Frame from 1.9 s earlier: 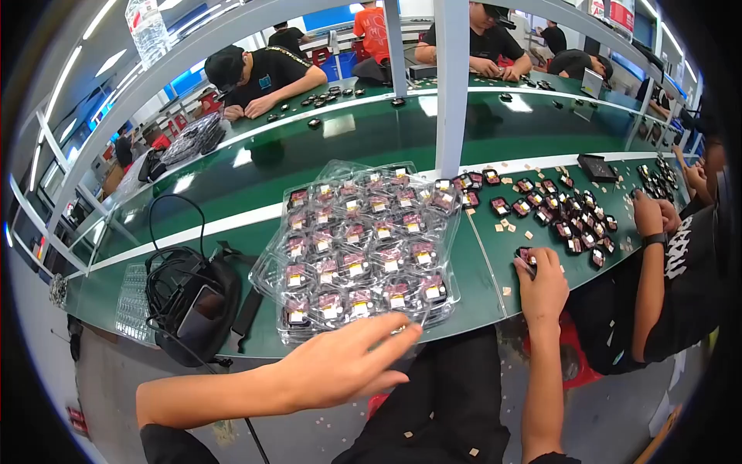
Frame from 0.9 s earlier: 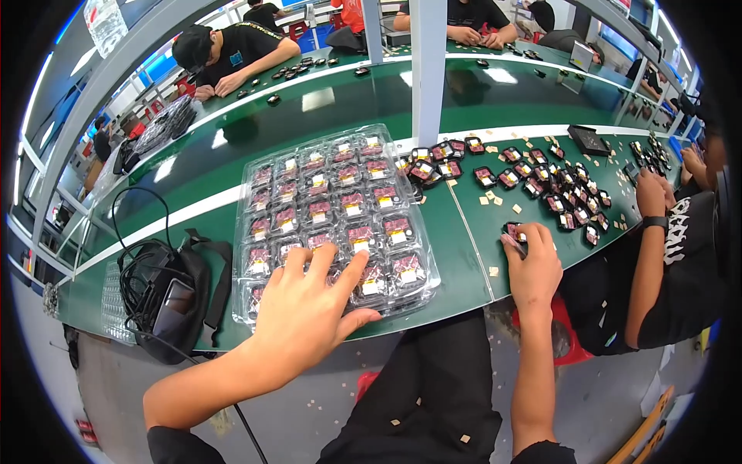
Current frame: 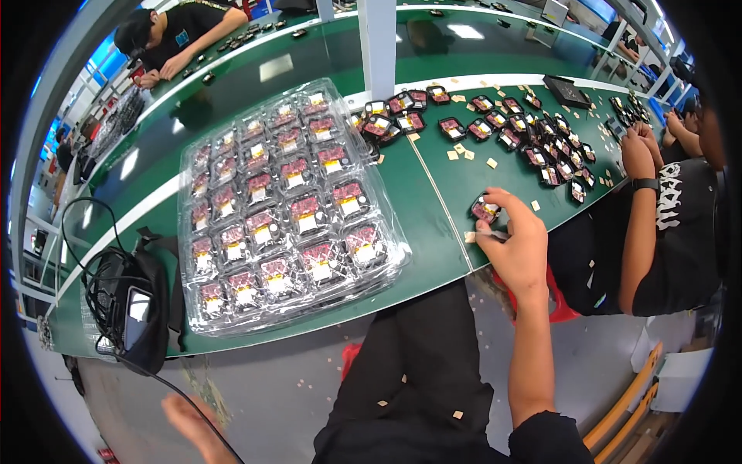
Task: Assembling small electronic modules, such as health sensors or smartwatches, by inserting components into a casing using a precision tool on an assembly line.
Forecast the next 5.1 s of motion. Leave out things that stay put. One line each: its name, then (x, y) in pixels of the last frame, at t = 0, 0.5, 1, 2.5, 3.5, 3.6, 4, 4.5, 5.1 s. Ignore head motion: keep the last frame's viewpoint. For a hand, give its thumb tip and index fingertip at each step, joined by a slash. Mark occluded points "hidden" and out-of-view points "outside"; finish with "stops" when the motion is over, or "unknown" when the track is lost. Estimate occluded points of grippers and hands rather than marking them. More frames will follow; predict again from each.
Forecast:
metal tweezers: hidden (462, 381) (413, 339) (472, 256) (473, 194) (473, 187) (467, 212) (469, 212) (496, 292)
black watch module with red circuit board: (485, 210) (414, 361) (389, 349) (244, 365) (223, 301) (224, 303) (220, 296) (218, 294) (212, 299)
black watch module with red circuit board: (452, 129) (452, 129) (452, 129) (452, 129) (459, 161) (458, 173) (449, 193) (451, 193) (444, 265)
left hand: (168, 393)/(184, 407) (377, 359)/(415, 323) (380, 374)/(379, 323) (236, 382)/(225, 340) (217, 294)/(208, 285) (222, 293)/(215, 284) (225, 288)/(214, 277) (222, 275)/(214, 268) (353, 375)/(331, 341)
right hand: (481, 228)/(490, 201) (428, 380)/(414, 329) (421, 351)/(413, 324) (469, 265)/(471, 252) (459, 179)/(469, 168) (465, 189)/(473, 181) (456, 210)/(466, 203) (457, 209)/(467, 202) (437, 298)/(467, 258)

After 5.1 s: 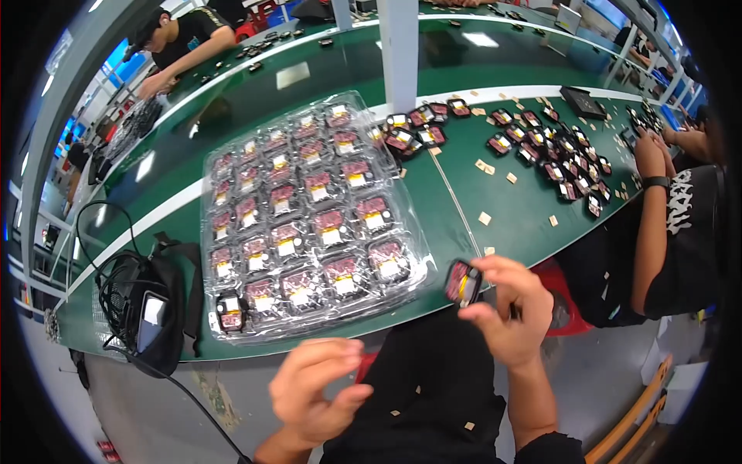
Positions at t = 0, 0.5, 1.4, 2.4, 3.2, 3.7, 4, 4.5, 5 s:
metal tweezers: (512, 309) (459, 393) (423, 354) (427, 353) (421, 352) (422, 355) (422, 354) (415, 358) (442, 189)
black watch module with red circuit board: (463, 283) (408, 378) (404, 362) (410, 362) (405, 362) (404, 365) (404, 365) (397, 368) (254, 302)
left hand: (370, 388)/(350, 355) (373, 373)/(422, 359) (414, 392)/(405, 329) (419, 389)/(411, 330) (414, 390)/(409, 331) (410, 388)/(409, 329) (412, 388)/(410, 327) (405, 390)/(393, 331) (247, 306)/(243, 280)
right hand: (455, 313)/(485, 275) (430, 387)/(430, 359) (437, 358)/(436, 350) (440, 359)/(438, 347) (440, 361)/(433, 344) (440, 359)/(435, 346) (440, 357)/(435, 345) (433, 361)/(428, 349) (445, 199)/(446, 177)

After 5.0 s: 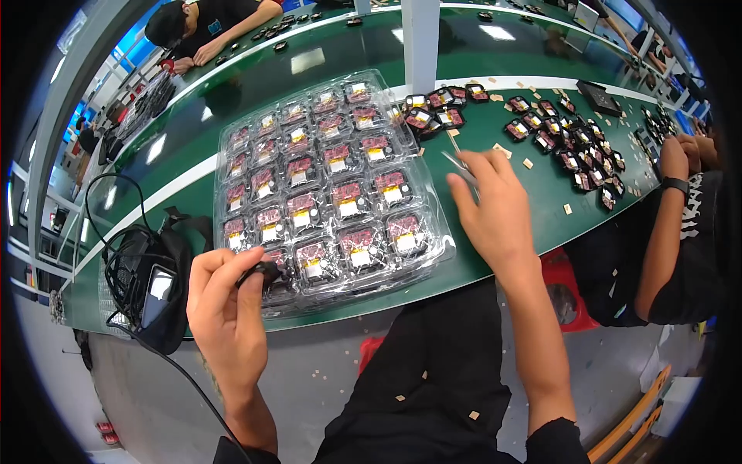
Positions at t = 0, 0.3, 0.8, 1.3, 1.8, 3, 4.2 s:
metal tweezers: (460, 168) (462, 173) (466, 181) (500, 197) (451, 384) (442, 335) (448, 337)
black watch module with red circuit board: (419, 119) (419, 118) (458, 163) (487, 180) (434, 361) (420, 343) (431, 344)
black watch module with red circuit board: (431, 129) (440, 144) (452, 169) (469, 173) stops
left hand: (257, 278)/(254, 251) (262, 262)/(259, 238) (281, 266)/(274, 254) (269, 277)/(252, 259) (403, 366)/(437, 330) (418, 365)/(414, 311) (430, 368)/(422, 316)
right hand: (463, 178)/(465, 157) (440, 148)/(438, 120) (463, 185)/(473, 170) (490, 203)/(499, 189) (462, 360)/(460, 357) (458, 348)/(458, 330) (457, 343)/(464, 334)

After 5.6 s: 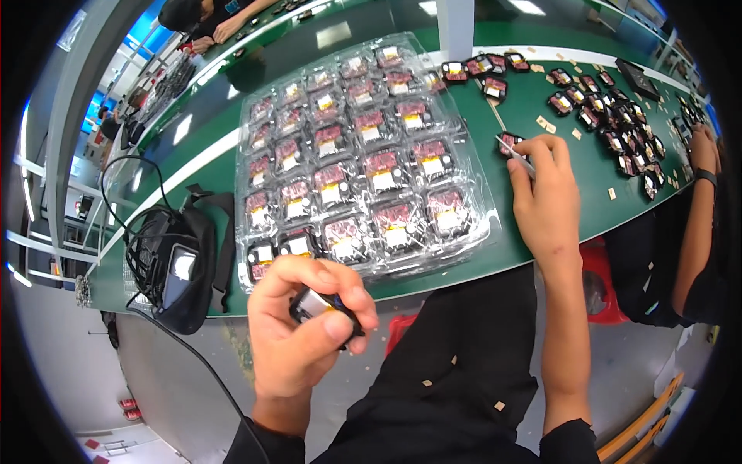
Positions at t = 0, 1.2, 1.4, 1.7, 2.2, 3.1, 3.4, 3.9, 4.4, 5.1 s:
clear plastic tray: (351, 160) (351, 160) (351, 160) (351, 160) (337, 156) (335, 159) (336, 157) (341, 160) stops
metal tweezers: (518, 158) (500, 161) (501, 162) (502, 163) (505, 173) (506, 176) (503, 180) (524, 348) (501, 306) (475, 322)
black watch module with red circuit board: (325, 313) (335, 248) (340, 251) (340, 241) hidden hidden (337, 225) (333, 230) stops
black watch module with red circuit board: (511, 145) (502, 148) (503, 147) (503, 147) (503, 150) (502, 149) (501, 159) (491, 297) (446, 330) (460, 325)
left hand: (340, 323)/(316, 283) (349, 246)/(337, 193) (365, 280)/(342, 224) (371, 292)/(360, 253) (366, 268)/(364, 234) (329, 269)/(350, 237) (326, 273)/(347, 244) (413, 357)/(431, 322) (419, 348)/(454, 301) (448, 353)/(450, 296)
right hand: (512, 163)/(516, 153) (499, 174)/(509, 159) (499, 173)/(509, 157) (502, 174)/(511, 157) (502, 178)/(510, 163) (502, 180)/(513, 164) (498, 181)/(512, 168) (475, 329)/(518, 294) (481, 334)/(499, 291) (481, 336)/(490, 318)

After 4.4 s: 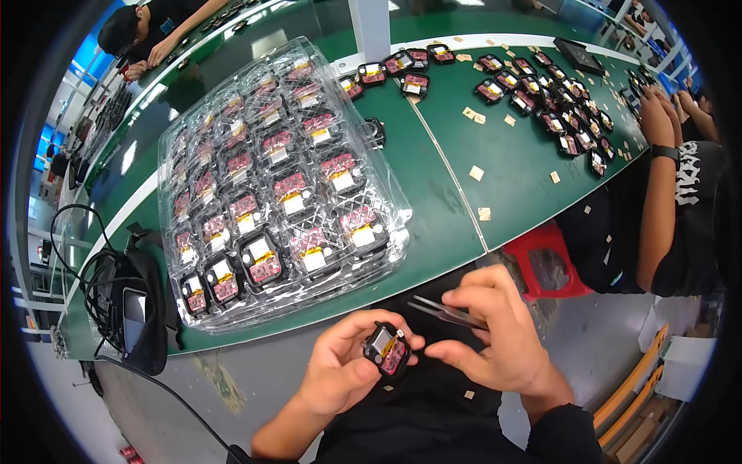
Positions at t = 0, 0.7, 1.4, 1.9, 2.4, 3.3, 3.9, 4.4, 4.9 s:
metal tweezers: (449, 313) (426, 330) (426, 331) (424, 331) (441, 314) (472, 280) (467, 232) (461, 196) (464, 179)
black watch module with red circuit board: (387, 350) (404, 341) (403, 340) (403, 342) (405, 341) (375, 379) (309, 240) stops
black watch module with red circuit board: (415, 85) (415, 85) (415, 85) (415, 85) (415, 85) (415, 85) (418, 86) (454, 159) (451, 170)
left hand: (364, 369)/(398, 312) (399, 368)/(396, 307) (401, 364)/(399, 308) (409, 371)/(401, 312) (413, 369)/(405, 312) (380, 406)/(372, 335) (300, 235)/(293, 192) (338, 271)/(305, 218) (424, 378)/(407, 328)
right hand: (433, 343)/(443, 300) (436, 341)/(441, 325) stops

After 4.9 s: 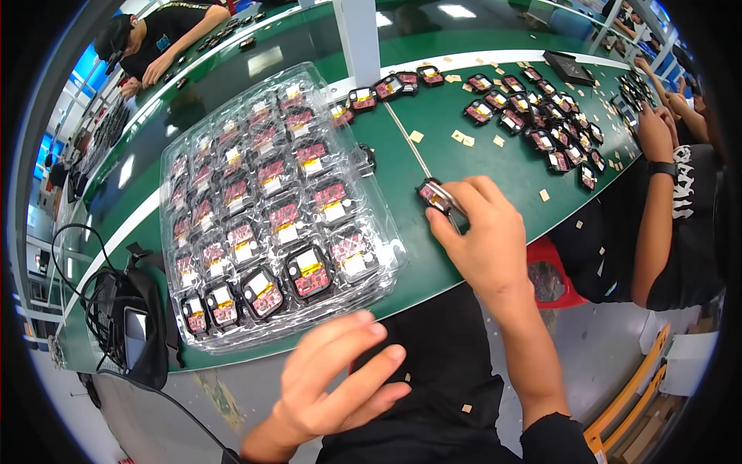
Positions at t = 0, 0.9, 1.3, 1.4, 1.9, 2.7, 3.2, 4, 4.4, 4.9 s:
metal tweezers: (450, 203) (437, 356) (425, 344) (422, 344) (425, 347) (421, 345) (416, 347) (541, 148) (524, 168) (469, 245)
black watch module with red circuit board: (436, 196) (392, 356) (397, 355) (396, 355) (398, 357) (395, 355) (397, 357) (352, 252) (353, 249) (359, 247)
black watch module with red circuit board: hidden (505, 125) (505, 125) (505, 125) (505, 125) (505, 125) (505, 125) (540, 141) (526, 164) (462, 224)
left hand: (413, 395)/(394, 350) (372, 374)/(401, 323) (394, 381)/(389, 325) (397, 382)/(389, 326) (400, 382)/(390, 327) (404, 384)/(386, 328) (407, 384)/(384, 334) (331, 251)/(330, 220) (357, 265)/(342, 240) (377, 296)/(352, 252)
right hand: (434, 213)/(448, 191) (439, 366)/(430, 334) (436, 352)/(439, 338) (437, 353)/(440, 339) (438, 352)/(440, 342) (433, 350)/(436, 338) (431, 353)/(431, 343) (529, 158)/(549, 143) (517, 170)/(530, 163) (454, 245)/(465, 217)

